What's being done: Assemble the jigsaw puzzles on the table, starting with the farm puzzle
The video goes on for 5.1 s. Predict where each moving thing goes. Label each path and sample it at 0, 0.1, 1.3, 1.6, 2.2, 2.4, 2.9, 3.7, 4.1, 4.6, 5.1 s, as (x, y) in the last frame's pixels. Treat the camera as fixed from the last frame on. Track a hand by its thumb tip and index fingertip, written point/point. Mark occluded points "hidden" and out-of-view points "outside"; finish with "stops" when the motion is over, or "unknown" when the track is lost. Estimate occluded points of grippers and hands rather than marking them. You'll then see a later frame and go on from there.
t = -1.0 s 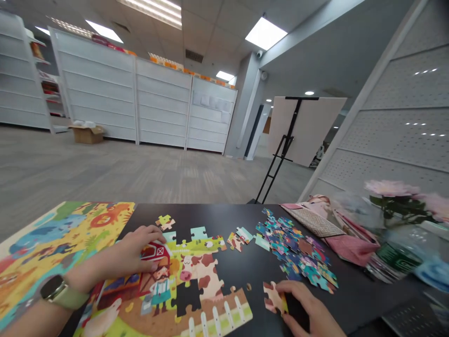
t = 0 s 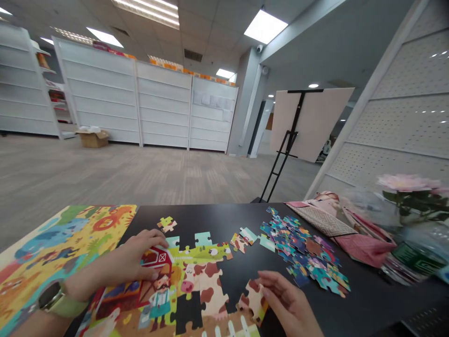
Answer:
cow body puzzle piece: (254, 300) (253, 305) (236, 290) (234, 292) (231, 291) (233, 293) (232, 294) (230, 289) stops
cow back and grass puzzle piece: (239, 243) (239, 243) (239, 243) (239, 243) (239, 243) (239, 243) (239, 243) (237, 241) (239, 244) (244, 245) (226, 265)
right hand: (262, 284)/(255, 276) (263, 287)/(253, 273) (244, 285)/(230, 273) (258, 275)/(242, 264) (256, 316)/(231, 311) (259, 315)/(236, 297) (258, 319)/(235, 298) (255, 260)/(235, 247) (248, 250)/(232, 243) (247, 244)/(243, 245) (231, 258)/(229, 262)

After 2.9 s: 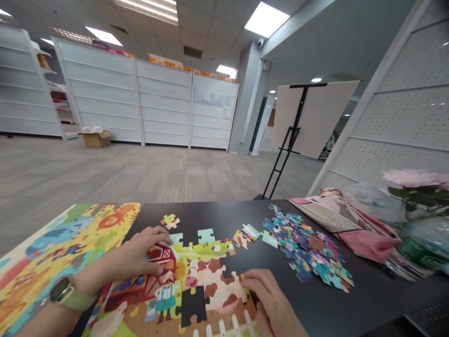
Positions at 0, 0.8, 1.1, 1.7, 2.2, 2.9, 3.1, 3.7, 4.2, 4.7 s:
cow back and grass puzzle piece: (241, 240) (240, 238) (242, 240) (247, 242) (229, 261) stops
sky corner puzzle piece with tractor: (250, 232) (250, 232) (250, 232) (250, 232) (250, 232) (250, 232) (250, 232) (254, 237) (220, 232) (222, 234)
right hand: (262, 313)/(239, 293) (258, 256)/(238, 243) (251, 246)/(235, 239) (249, 240)/(245, 242) (234, 254)/(232, 258) (236, 293)/(224, 277) (234, 298)/(226, 280) (257, 242)/(247, 229) (221, 229)/(217, 221) (222, 230)/(217, 231)

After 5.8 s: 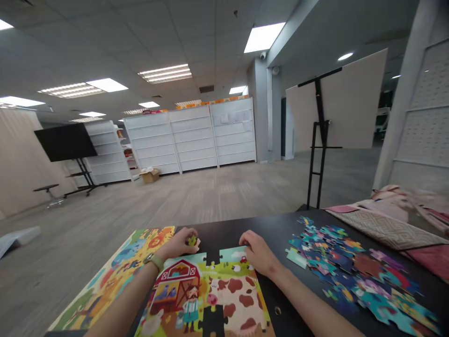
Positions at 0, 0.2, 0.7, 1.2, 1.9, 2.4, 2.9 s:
yellow-green puzzle piece: (193, 242) (198, 246) (205, 308) (199, 308) hidden hidden hidden
pale blue sky puzzle piece: (297, 257) (297, 257) (285, 252) (276, 252) (276, 252) (211, 256) (209, 258)
left hand: (200, 244)/(197, 240) (198, 246)/(194, 249) (207, 321)/(215, 305) (207, 311)/(211, 308) (208, 310)/(223, 279) (198, 275)/(208, 252) (200, 283)/(211, 267)
right hand: (252, 249)/(241, 248) (246, 248)/(240, 248) (292, 255)/(283, 255) (280, 257)/(267, 245) (275, 252)/(268, 246) (217, 250)/(217, 251) (219, 255)/(215, 255)

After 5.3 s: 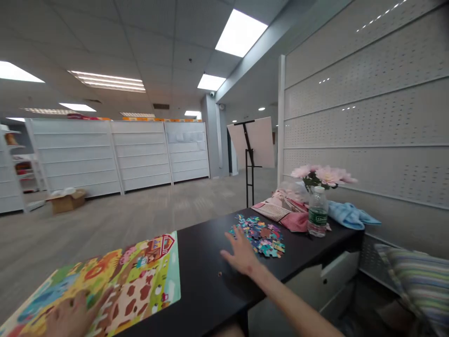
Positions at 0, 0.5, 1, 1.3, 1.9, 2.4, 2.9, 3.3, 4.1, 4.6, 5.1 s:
farm jigsaw puzzle: (135, 286) (146, 258) stops
pile of blue and teal puzzle pieces: (261, 236) (251, 242) (247, 246) (248, 254) (246, 251) (245, 249) (237, 250) (232, 251) (247, 238) stops
dark blue puzzle piece with orange planet: hidden hidden hidden hidden hidden hidden hidden hidden (202, 258) (213, 251) (211, 253)
left hand: (111, 313)/(111, 292) (249, 281)/(246, 241) (245, 268)/(244, 248) (245, 271)/(237, 242) (237, 266)/(230, 242) (237, 274)/(232, 242) (229, 265)/(228, 245) (211, 266)/(215, 245) (195, 244)/(196, 234) (191, 247)/(195, 233) (192, 250)/(197, 236)
right hand: (223, 253)/(225, 234) (250, 247)/(253, 237) (232, 218)/(232, 214) (223, 230)/(221, 231) (246, 271)/(242, 253) (237, 236)/(239, 228) (236, 260)/(232, 243) (240, 233)/(239, 224) (208, 256)/(201, 245) (221, 245)/(213, 243) (214, 253)/(208, 246)

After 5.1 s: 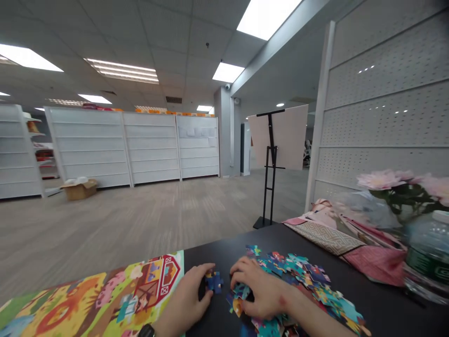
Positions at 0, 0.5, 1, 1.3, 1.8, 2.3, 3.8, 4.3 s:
dark blue puzzle piece with orange patch: (215, 282) (218, 300) (222, 310) (222, 305) (225, 308) stops
dark blue puzzle piece with orange planet: (238, 306) (242, 302) (230, 283) (222, 282) (220, 286) stops
left hand: (207, 295)/(215, 269) (204, 318)/(221, 284) (205, 315)/(222, 285) (209, 308)/(224, 277) (215, 304)/(227, 283) (217, 301)/(221, 298) (218, 307)/(220, 302) (218, 336)/outside
right hand: (245, 310)/(233, 292) (250, 291)/(236, 275) (234, 287)/(231, 276) (226, 273)/(222, 270) (225, 276)/(219, 272) (231, 270)/(224, 269) unknown

